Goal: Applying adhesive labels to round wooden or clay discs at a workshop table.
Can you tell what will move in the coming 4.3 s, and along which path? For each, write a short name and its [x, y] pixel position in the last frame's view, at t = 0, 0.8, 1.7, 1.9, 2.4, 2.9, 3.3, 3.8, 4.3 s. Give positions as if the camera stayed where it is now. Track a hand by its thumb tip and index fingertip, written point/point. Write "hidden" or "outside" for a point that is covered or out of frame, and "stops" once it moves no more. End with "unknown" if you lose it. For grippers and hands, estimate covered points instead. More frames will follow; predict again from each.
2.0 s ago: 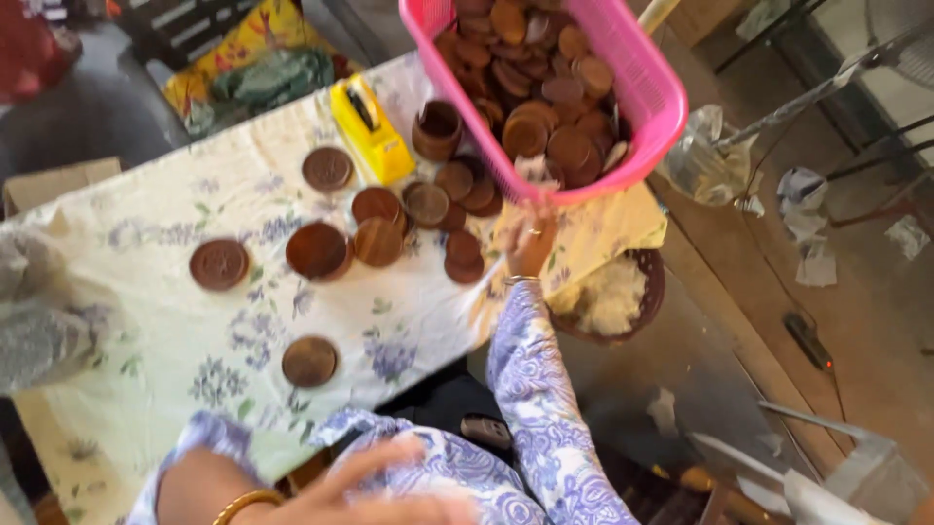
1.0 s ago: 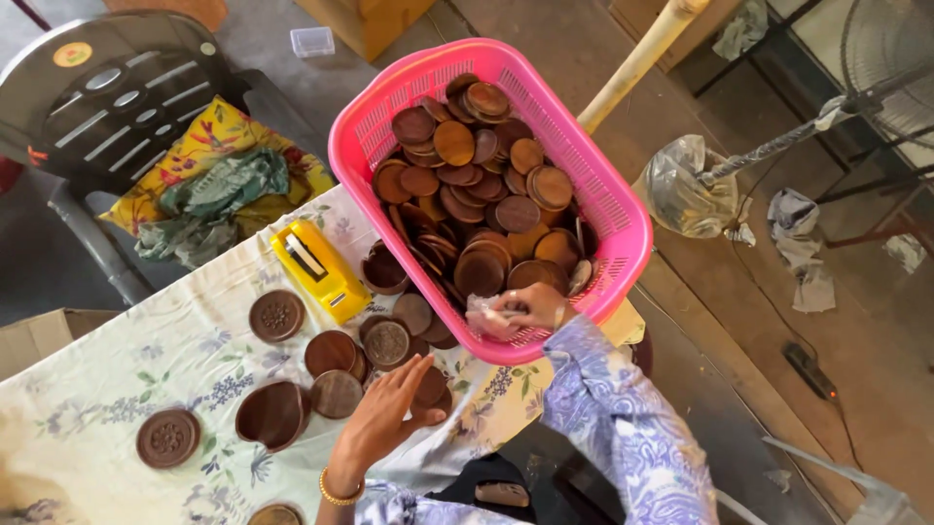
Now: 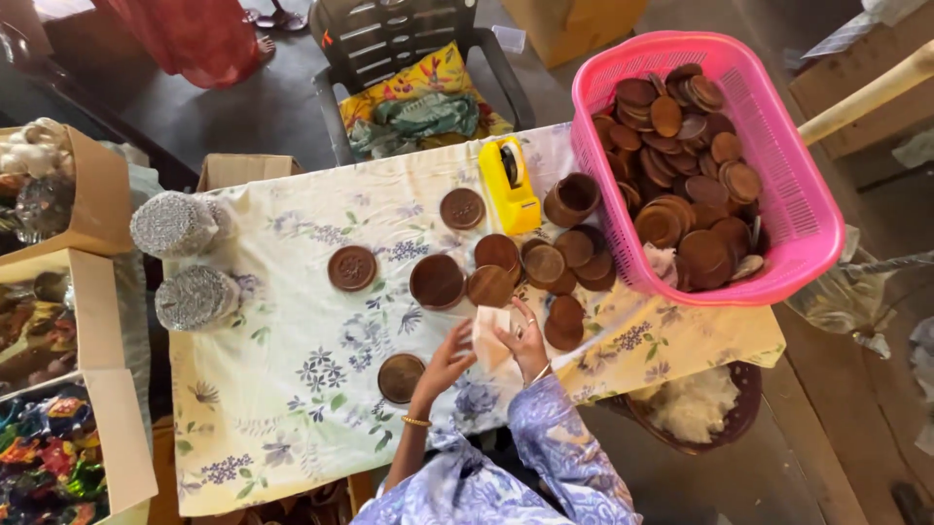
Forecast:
folded piece of pale sandpaper: [492, 335] [490, 301] [465, 330] [470, 332] [486, 277] [486, 290] [507, 298] [449, 314] [427, 303]
round brown wooden disc: [401, 378] [401, 378] [401, 378] [401, 378] [401, 378] [401, 378] [386, 401] [435, 319] [420, 313]
left hand: [476, 356]/[466, 323] [480, 319]/[481, 313] [456, 329]/[451, 306] [462, 343]/[463, 316] [438, 335]/[425, 321] [414, 401]/[370, 363] [410, 396]/[350, 381] [420, 318]/[437, 312] [401, 323]/[428, 309]
right hand: [502, 328]/[515, 302] [499, 302]/[500, 291] [493, 337]/[473, 317] [485, 324]/[488, 299] [494, 288]/[487, 274] [474, 327]/[481, 292] [502, 314]/[504, 302] [431, 353]/[439, 327] [422, 321]/[423, 298]

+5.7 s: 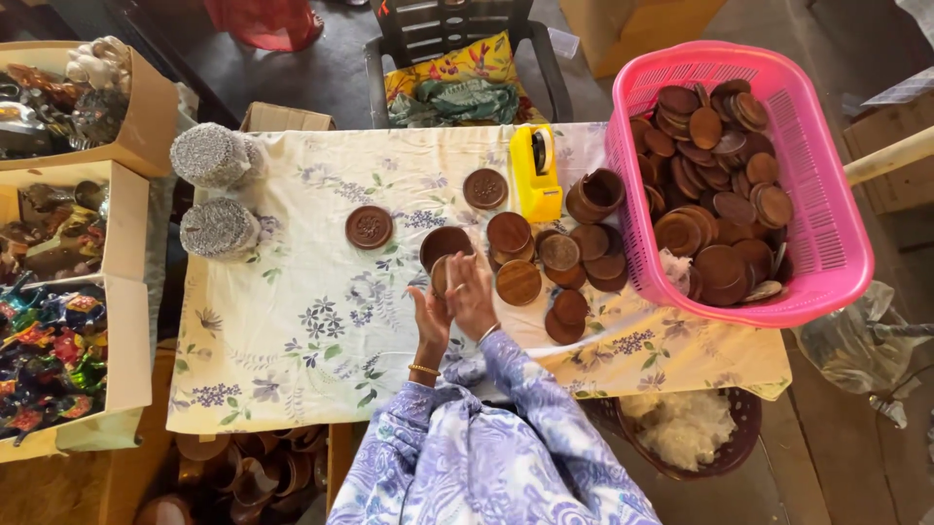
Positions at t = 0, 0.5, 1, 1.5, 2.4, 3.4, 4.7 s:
folded piece of pale sandpaper: hidden hidden [458, 283] [496, 262] hidden hidden [462, 267]
round brown wooden disc: [451, 277] [453, 281] [466, 305] [471, 265] [729, 219] [152, 130] [470, 280]
left hand: [408, 287]/[449, 268] [421, 284]/[454, 268] [448, 279]/[457, 289] [468, 273]/[445, 263] [486, 403]/[502, 384] [129, 126]/[130, 116] [468, 292]/[466, 287]
right hand: [445, 291]/[450, 257] [446, 287]/[449, 251] [451, 282]/[449, 267] [493, 249]/[492, 251] [769, 227]/[749, 228] [379, 486]/[374, 481] [460, 259]/[463, 263]

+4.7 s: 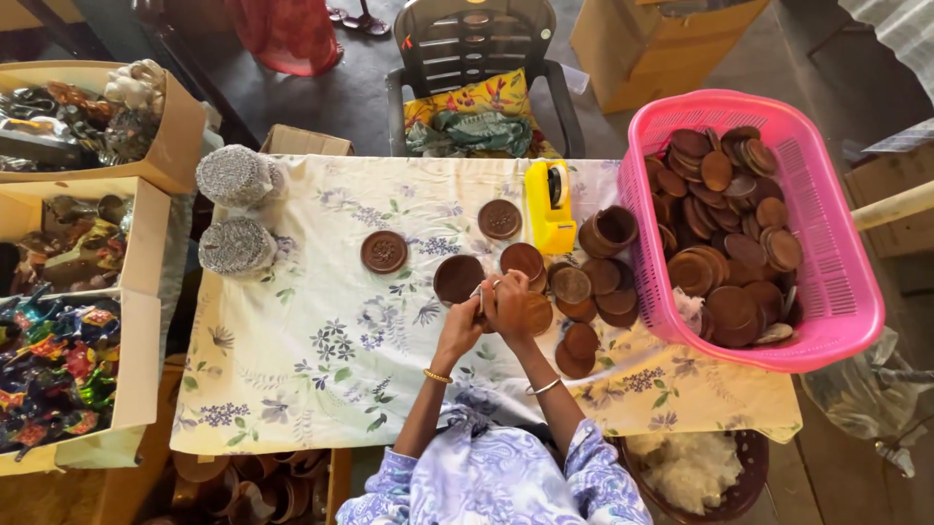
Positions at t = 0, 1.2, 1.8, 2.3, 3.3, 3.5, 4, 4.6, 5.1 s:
folded piece of pale sandpaper: [483, 292] [494, 289] [498, 292] [529, 312] [500, 296] [501, 299] [513, 290] [512, 290] [520, 287]
round brown wooden disc: [490, 305] [491, 315] [477, 295] [513, 313] [480, 287] [473, 301] [495, 286] [505, 309] [500, 285]
left hand: [485, 316]/[483, 310] [465, 288]/[476, 293] [449, 285]/[467, 290] [328, 359]/[286, 392] [471, 280]/[480, 299] [472, 292]/[477, 319] [489, 279]/[499, 287] [500, 302]/[505, 314] [492, 277]/[504, 286]
right hand: [481, 284]/[483, 288] [500, 276]/[489, 263] [495, 280]/[496, 271] [535, 302]/[536, 290] [501, 284]/[510, 280] [501, 290]/[503, 278] [518, 280]/[527, 265] [513, 287]/[495, 280] [527, 279]/[524, 267]

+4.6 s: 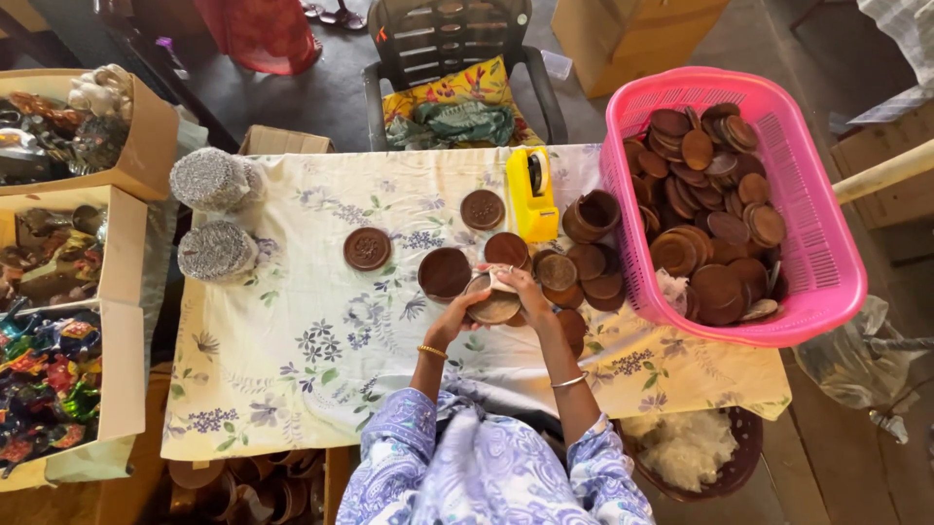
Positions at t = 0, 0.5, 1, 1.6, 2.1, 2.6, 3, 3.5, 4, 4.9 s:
folded piece of pale sandpaper: [496, 279] [506, 276] [508, 281] [492, 298] [501, 286] [470, 306] [489, 288] [505, 281] [499, 285] [500, 295]
round brown wooden disc: [492, 299] [485, 275] [494, 302] [486, 317] [481, 288] [477, 326] [479, 311] [487, 290] [482, 284] [488, 315]
left hand: [486, 292]/[493, 304] [477, 268]/[490, 276] [491, 282]/[495, 306] [480, 311]/[485, 304] [479, 280]/[481, 292] [479, 323]/[478, 320] [483, 310]/[474, 315] [471, 275]/[479, 293] [456, 273]/[471, 294] [475, 286]/[476, 310]
right hand: [497, 276]/[479, 270] [512, 267]/[509, 255] [508, 270]/[497, 270] [497, 281]/[485, 276] [507, 276]/[496, 273] [464, 296]/[459, 289] [496, 272]/[487, 288] [512, 273]/[506, 266] [510, 277]/[505, 267] [503, 278]/[495, 275]

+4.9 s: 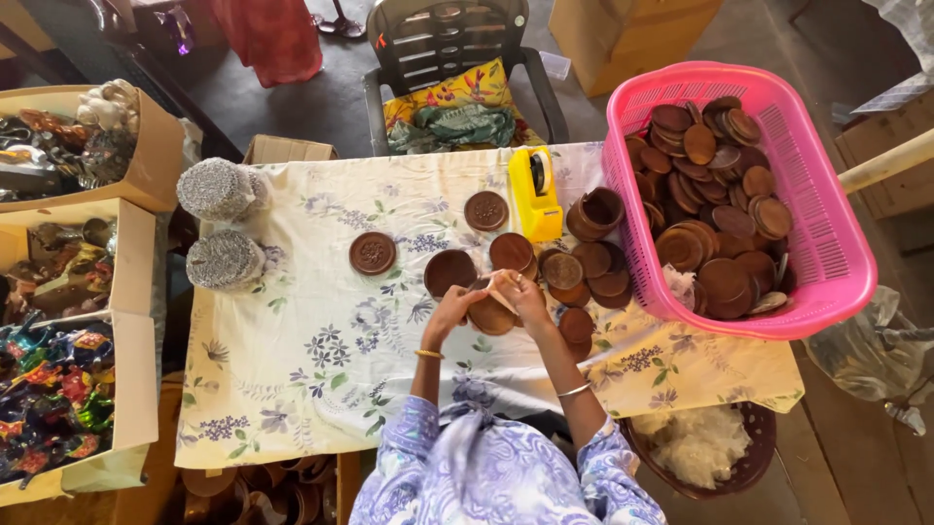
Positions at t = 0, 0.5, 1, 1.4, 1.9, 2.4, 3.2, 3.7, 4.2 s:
folded piece of pale sandpaper: [504, 287] [489, 278] [492, 286] [489, 290] [501, 278] [487, 310] [501, 278] [503, 281] [491, 288]
round brown wooden disc: [492, 308] [473, 271] [484, 307] [472, 275] [477, 284] [467, 322] [478, 282] [485, 297] [469, 288]
left hand: [478, 279]/[480, 304] [452, 266]/[465, 273] [477, 276]/[471, 299] [444, 266]/[464, 285] [468, 261]/[466, 287] [463, 292]/[466, 303] [466, 262]/[474, 281] [471, 270]/[473, 290] [458, 270]/[466, 282]
right hand: [506, 270]/[498, 268] [495, 269]/[497, 258] [493, 269]/[482, 273] [493, 280]/[491, 271] [497, 270]/[482, 278] [481, 297]/[476, 311] [499, 268]/[484, 278] [498, 268]/[486, 279] [501, 273]/[490, 291]

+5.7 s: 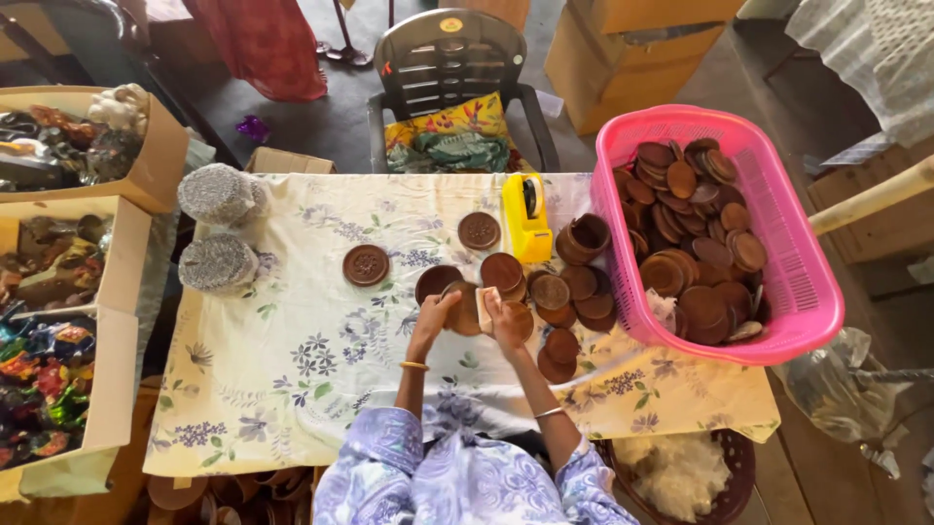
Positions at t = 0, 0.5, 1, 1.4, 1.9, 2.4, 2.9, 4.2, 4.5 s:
folded piece of pale sandpaper: [487, 306] [480, 304] [479, 296] [467, 307] [478, 298] [494, 303] [491, 319] hidden hidden
round brown wooden disc: [466, 308] [467, 290] [463, 315] [452, 289] [468, 273] [476, 318] [467, 315] [472, 291] [466, 278]
left hand: [453, 288]/[456, 302] [445, 279]/[455, 280] [456, 287]/[466, 300] [424, 280]/[438, 287] [448, 263]/[452, 262] [471, 292]/[473, 308] [465, 306]/[465, 323] [437, 275]/[462, 265] [432, 298]/[469, 294]
right hand: [500, 286]/[490, 297] [487, 295]/[480, 301] [476, 286]/[469, 299] [474, 296]/[467, 302] [481, 288]/[470, 299] [490, 297]/[482, 315] [488, 309]/[484, 319] [443, 317]/[455, 271] [452, 318]/[463, 278]

